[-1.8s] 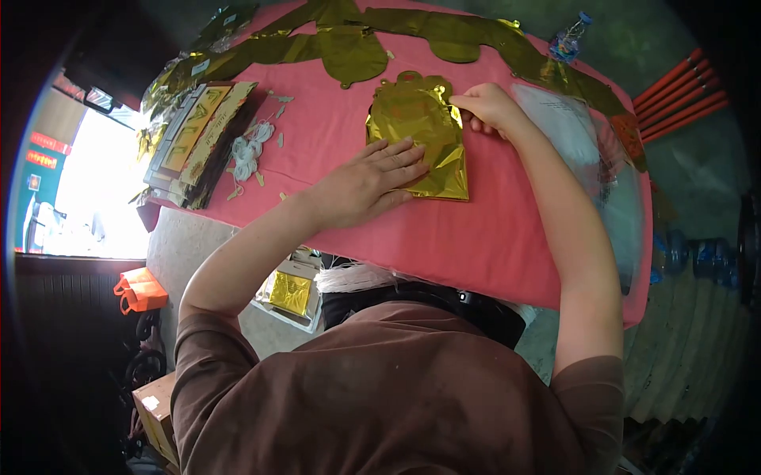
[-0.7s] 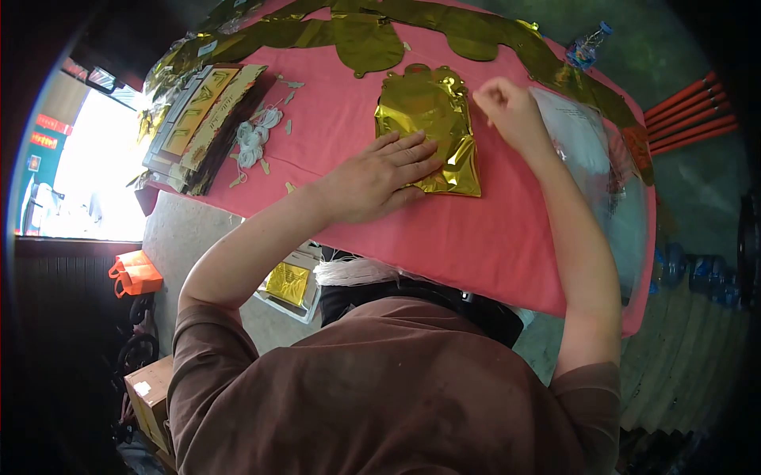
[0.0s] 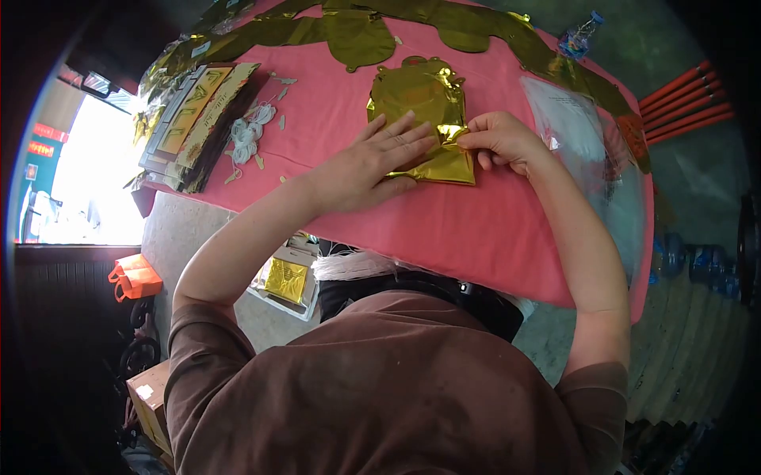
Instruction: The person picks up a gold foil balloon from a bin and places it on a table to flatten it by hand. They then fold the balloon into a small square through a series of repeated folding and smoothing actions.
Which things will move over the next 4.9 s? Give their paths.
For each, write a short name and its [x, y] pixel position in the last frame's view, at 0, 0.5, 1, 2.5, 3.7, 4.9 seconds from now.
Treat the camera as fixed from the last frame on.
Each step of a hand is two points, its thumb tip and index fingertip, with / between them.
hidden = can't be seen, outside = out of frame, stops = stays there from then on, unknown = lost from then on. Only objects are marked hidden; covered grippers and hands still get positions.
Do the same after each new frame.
gold foil balloon: [420, 121] [422, 113] [425, 193] [416, 172] [427, 167] [426, 156]
left hand: [410, 180]/[432, 141] [368, 143]/[374, 122] [365, 159]/[391, 131] [368, 126]/[377, 119] [431, 142]/[444, 112] [436, 143]/[443, 112]
right hand: [459, 141]/[461, 145] [458, 140]/[456, 142] [494, 219]/[476, 202] [423, 125]/[404, 121] [476, 127]/[478, 95] [451, 116]/[467, 85]

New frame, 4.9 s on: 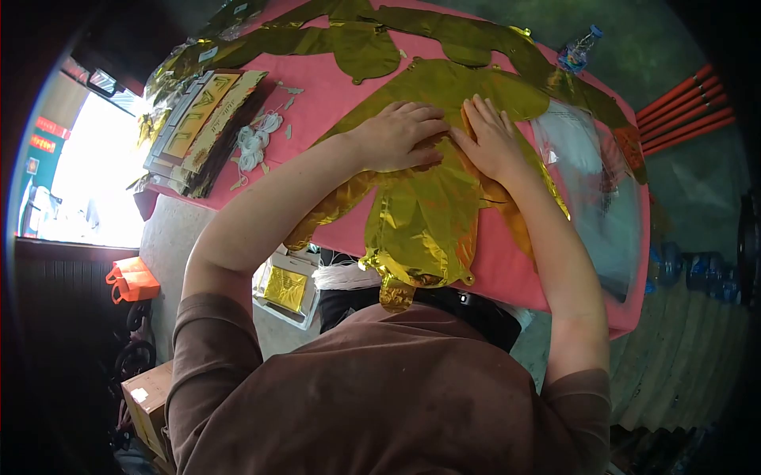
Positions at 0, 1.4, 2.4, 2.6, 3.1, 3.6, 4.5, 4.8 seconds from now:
gold foil balloon: [428, 169] [425, 169] [419, 167] [429, 164] [432, 162] [441, 163] stops
left hand: [438, 156]/[446, 126] [414, 139]/[413, 132] [369, 168]/[373, 148] [408, 138]/[415, 125] [469, 100]/[475, 93] [469, 105]/[478, 99] stops

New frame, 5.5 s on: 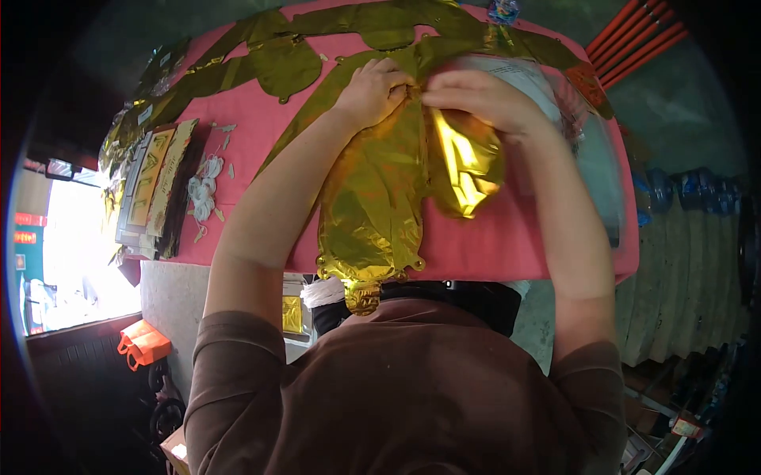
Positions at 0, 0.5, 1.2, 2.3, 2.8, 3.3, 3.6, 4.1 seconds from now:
gold foil balloon: [385, 154] [373, 161] [368, 169] [372, 155] [348, 163] [345, 167] [355, 169] [369, 167]
left hand: [401, 91]/[410, 81] [386, 88]/[385, 82] [391, 88]/[392, 80] [407, 59]/[405, 44] [289, 153]/[267, 138] [271, 189]/[258, 179] [295, 194]/[289, 175] [367, 180]/[370, 174]
right hand: [425, 99]/[435, 111] [415, 117]/[407, 104] unknown

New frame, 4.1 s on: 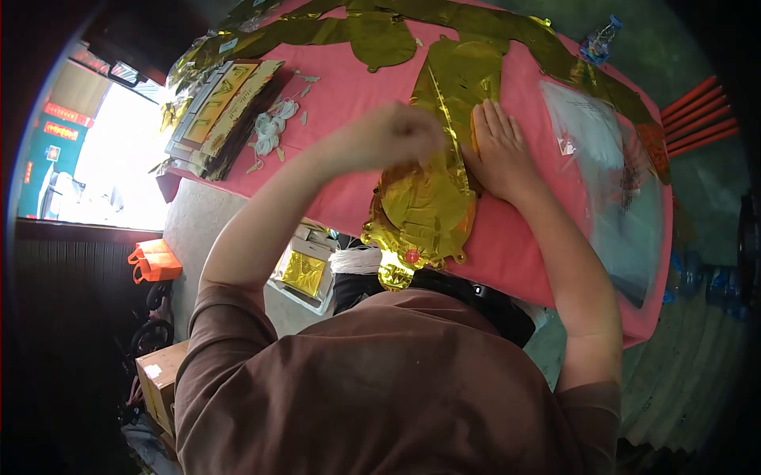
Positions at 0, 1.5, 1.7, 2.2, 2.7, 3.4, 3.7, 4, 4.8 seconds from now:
gold foil balloon: [440, 154] [436, 197] [438, 196] [445, 194] [441, 195] [450, 121] stops
left hand: [439, 163]/[441, 159] [382, 228]/[399, 204] [390, 198]/[406, 184] [387, 186]/[410, 179] [390, 189]/[412, 178] [417, 148]/[407, 149] [410, 141]/[402, 131] [434, 184]/[452, 148] [438, 195]/[454, 158]

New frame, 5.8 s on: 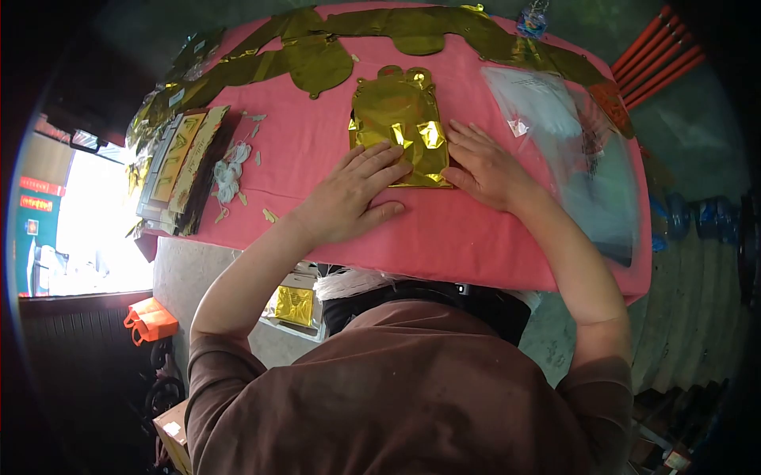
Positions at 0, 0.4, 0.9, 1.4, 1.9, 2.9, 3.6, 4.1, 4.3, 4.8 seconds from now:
left hand: [399, 208]/[408, 165] [397, 207]/[409, 164] [339, 160]/[346, 143] [347, 155]/[354, 142] [363, 150]/[347, 147] [369, 166]/[361, 135] [363, 154]/[354, 130] [373, 109]/[354, 101] [374, 113]/[355, 108] [379, 89]/[376, 93]
right hand: [448, 168]/[442, 138] [431, 135]/[438, 135] [435, 136]/[445, 134] [434, 138]/[447, 138] [434, 138]/[446, 137] [439, 140]/[439, 131] [404, 162]/[414, 113] [406, 162]/[422, 114] stops

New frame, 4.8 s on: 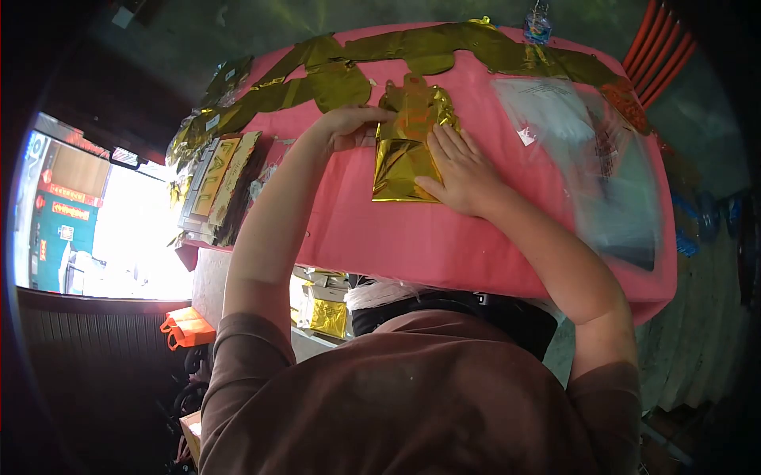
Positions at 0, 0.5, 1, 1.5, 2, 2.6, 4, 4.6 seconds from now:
gold foil balloon: [411, 140] [414, 147] [413, 164] [414, 170] [416, 176] [417, 188] [422, 217] [425, 219]
left hand: [393, 111]/[391, 115] [377, 130]/[383, 115] [381, 149]/[386, 136] [385, 158]/[387, 144] [373, 150]/[376, 152] [379, 174]/[373, 167] [370, 193]/[379, 179] [404, 251]/[412, 224]
right hand: [421, 178]/[435, 132] [465, 121]/[460, 113] [449, 138]/[450, 145] [448, 134]/[446, 146] [446, 148]/[449, 149] [445, 161]/[447, 157] [456, 179]/[449, 169] [467, 179]/[459, 173]

